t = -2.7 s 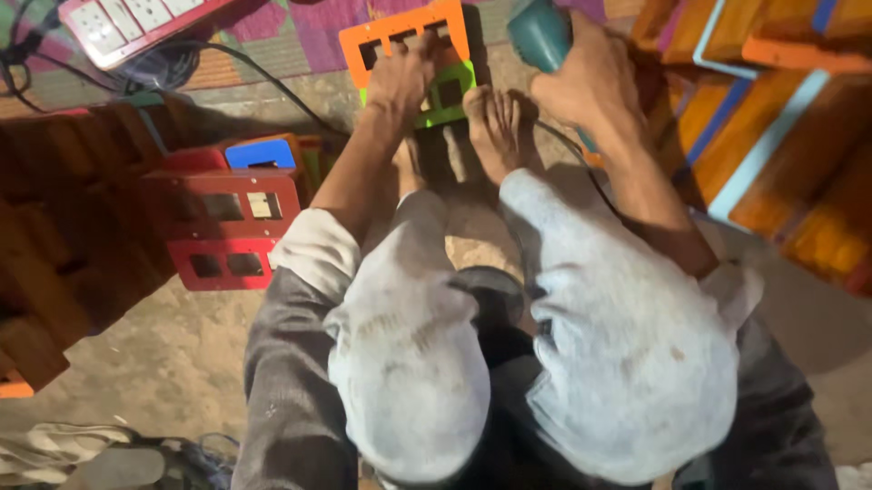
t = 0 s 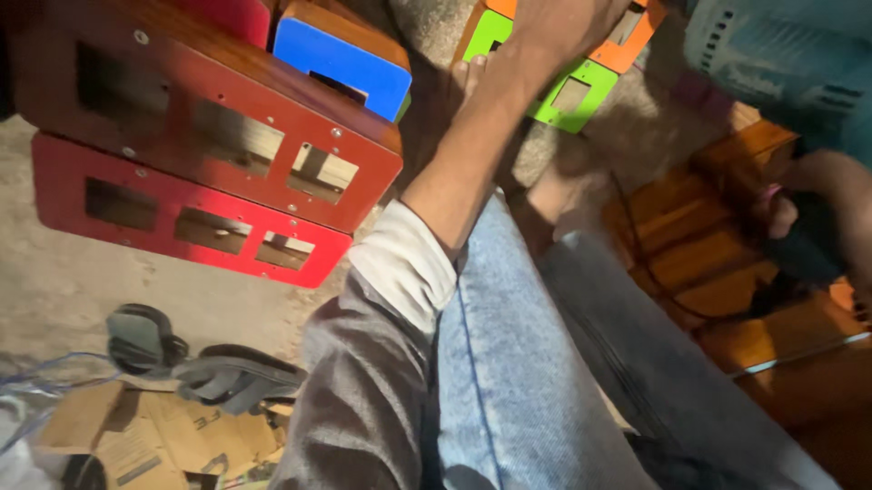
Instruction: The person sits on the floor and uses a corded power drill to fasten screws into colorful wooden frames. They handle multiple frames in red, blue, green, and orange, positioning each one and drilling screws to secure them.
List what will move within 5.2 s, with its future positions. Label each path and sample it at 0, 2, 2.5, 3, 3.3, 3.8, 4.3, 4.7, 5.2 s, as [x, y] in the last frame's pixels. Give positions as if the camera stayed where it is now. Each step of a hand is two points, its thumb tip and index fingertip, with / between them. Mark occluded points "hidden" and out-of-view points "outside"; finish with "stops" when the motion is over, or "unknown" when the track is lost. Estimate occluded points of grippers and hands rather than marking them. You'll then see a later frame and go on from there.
teal corded power drill: [807, 82] [704, 189] [688, 174] [693, 187] [701, 196] [691, 200] [675, 200] stops
right hand: [776, 194]/[770, 212] [667, 224]/[745, 180] [664, 218]/[703, 189] [671, 231]/[719, 198] [671, 244]/[723, 206] [667, 251]/[726, 213] [653, 247]/[710, 208] [657, 251]/[725, 211] [657, 250]/[707, 218]

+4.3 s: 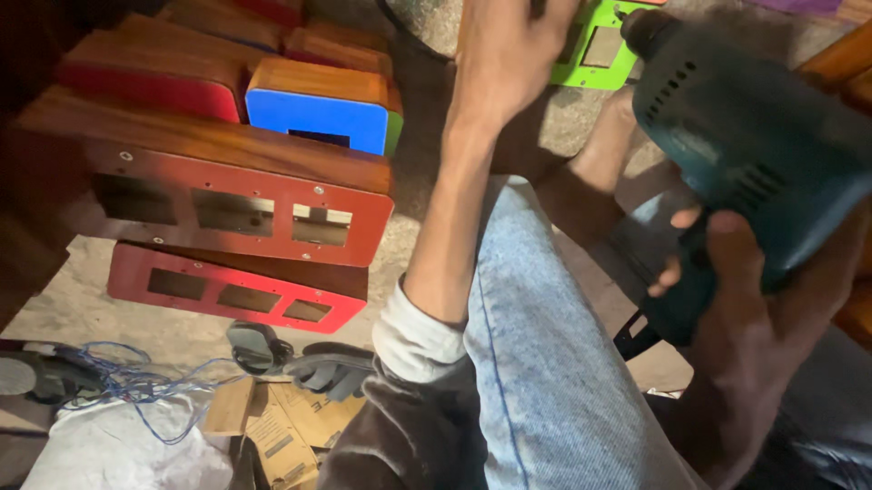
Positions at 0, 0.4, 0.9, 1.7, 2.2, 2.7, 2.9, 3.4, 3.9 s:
teal corded power drill: [749, 152] [754, 154] [759, 151] [767, 154] [705, 224] [700, 218] [709, 219] [710, 216] [722, 219]
left hand: [559, 1]/[555, 4] [586, 30]/[585, 1] [602, 32]/outside [631, 19]/[616, 1] [637, 25]/[610, 18] [636, 23]/[607, 15] [636, 28]/[606, 19] [592, 7]/outside [581, 91]/[600, 58]
right hand: [723, 219]/[806, 154] [731, 222]/[832, 153] [731, 219]/[804, 166] [734, 221]/[805, 154] [672, 273]/[744, 217] [668, 270]/[742, 217] [675, 281]/[748, 221] [674, 270]/[747, 211] [685, 266]/[761, 210]

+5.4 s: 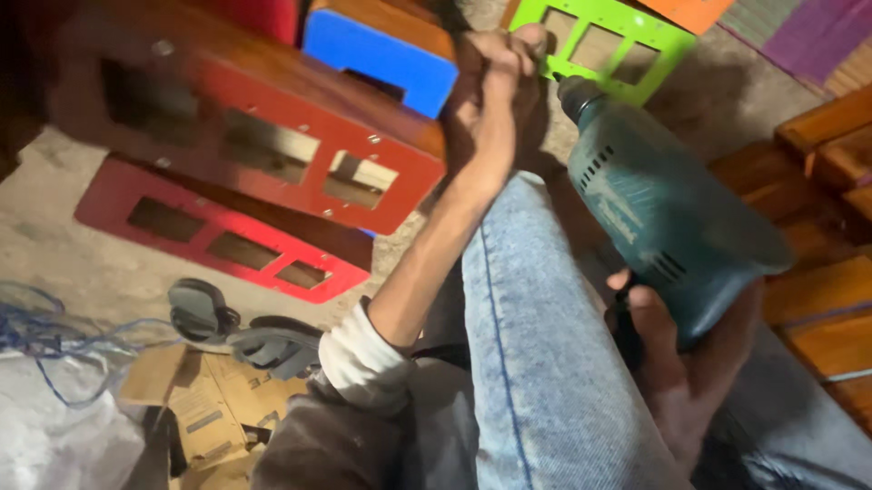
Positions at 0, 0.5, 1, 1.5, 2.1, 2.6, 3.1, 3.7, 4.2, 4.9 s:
teal corded power drill: [674, 229] [661, 213] [661, 209] [657, 209] [712, 165] [702, 155] [713, 152] [696, 139] [738, 144] [708, 139]
left hand: [518, 58]/[514, 66] [542, 98]/[517, 93] [524, 87]/[509, 82] [532, 78]/[533, 41] [550, 54]/[541, 86] [560, 59]/[551, 63] [556, 44]/[543, 49] [585, 13]/outside unknown
right hand: [638, 284]/[705, 231] [633, 271]/[711, 222] [635, 281]/[736, 244] [624, 271]/[751, 253] [655, 246]/[787, 188] [641, 244]/[768, 198] [660, 230]/[811, 208] [649, 222]/[757, 150] [672, 235]/[813, 165] [654, 222]/[749, 151]

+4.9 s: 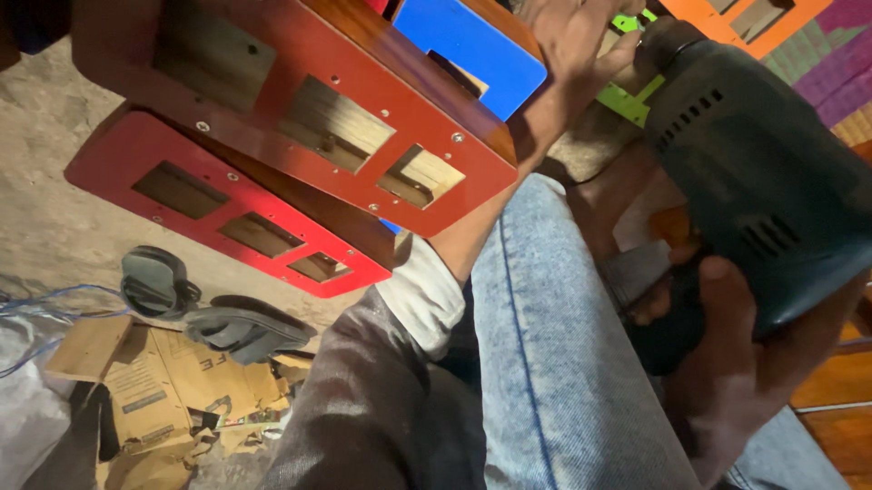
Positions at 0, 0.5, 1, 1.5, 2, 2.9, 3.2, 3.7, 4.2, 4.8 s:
teal corded power drill: [766, 188] [760, 186] [758, 184] [775, 194] [779, 176] [801, 191] [798, 198] [795, 201] [805, 200] [791, 192]
left hand: [639, 34]/outside [641, 27]/outside [641, 20]/outside [633, 23]/outside [610, 50]/[598, 24] [633, 36]/[628, 4] [603, 59]/[613, 27] [610, 9]/[602, 13] [611, 43]/[628, 13] [638, 47]/[616, 30]
right hand: [700, 263]/[801, 205] [697, 259]/[811, 208] [700, 253]/[836, 213] [724, 285]/[842, 253] [720, 271]/[789, 228] [747, 291]/[813, 254] [749, 297]/[804, 263] [741, 308]/[811, 270] [749, 310]/[813, 273] [741, 290]/[836, 247]

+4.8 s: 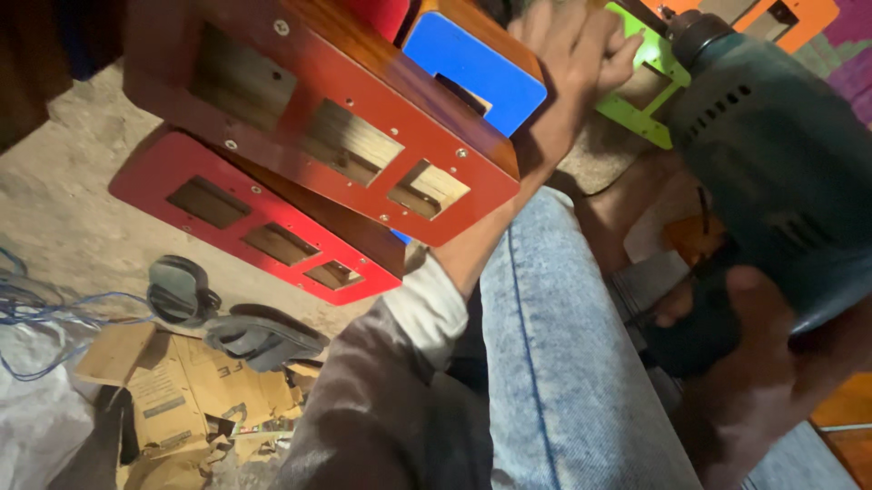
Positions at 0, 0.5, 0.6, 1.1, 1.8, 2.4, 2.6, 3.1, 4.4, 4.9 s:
teal corded power drill: [782, 184] [766, 183] [758, 186] [759, 190] [756, 202] [719, 206] [743, 226] [793, 229] [747, 215] [853, 206]
left hand: [633, 50]/[610, 33] [611, 44]/[600, 63] [614, 29]/[603, 36] unknown
right hand: [734, 281]/[830, 238] [717, 273]/[824, 233] [699, 271]/[806, 221] [707, 271]/[813, 212] [689, 281]/[818, 256] [664, 276]/[775, 219] [687, 305]/[760, 240] [712, 341]/[801, 245] [656, 338]/[670, 283] [741, 325]/[739, 257]

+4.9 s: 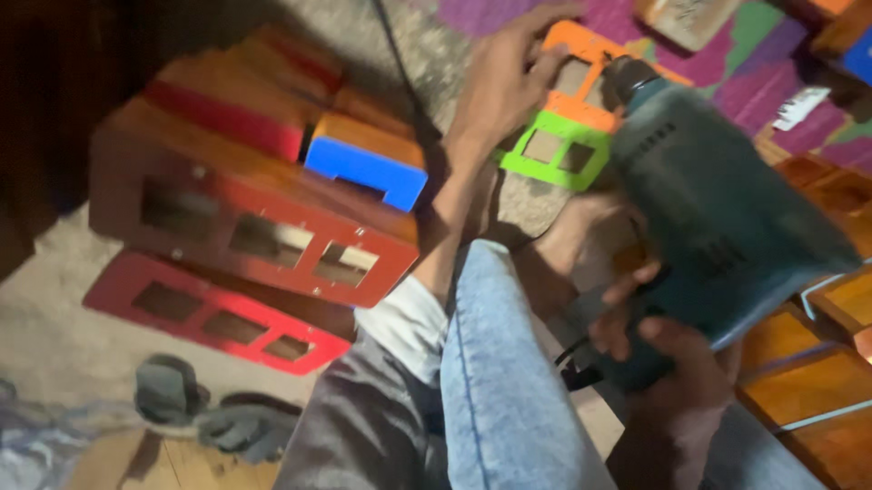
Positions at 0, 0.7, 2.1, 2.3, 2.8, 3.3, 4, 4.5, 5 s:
teal corded power drill: [715, 218] [710, 175] [701, 172] [697, 166] [735, 157] [746, 196] [791, 218] [790, 202] [794, 186]
left hand: [564, 53]/[572, 9] [594, 48]/[593, 17] [591, 49]/[586, 14] [589, 50]/[585, 19] [592, 49]/[585, 45] [580, 60]/[590, 33] [600, 46]/[582, 39] [594, 51]/[572, 49] [611, 31]/[616, 38]
right hand: [657, 332]/[649, 273] [664, 284]/[649, 244] [656, 277]/[639, 244] [653, 273]/[646, 231] [677, 254]/[652, 238] [710, 314]/[774, 216] [759, 263]/[819, 221] [753, 236]/[818, 191] [760, 224]/[823, 168]

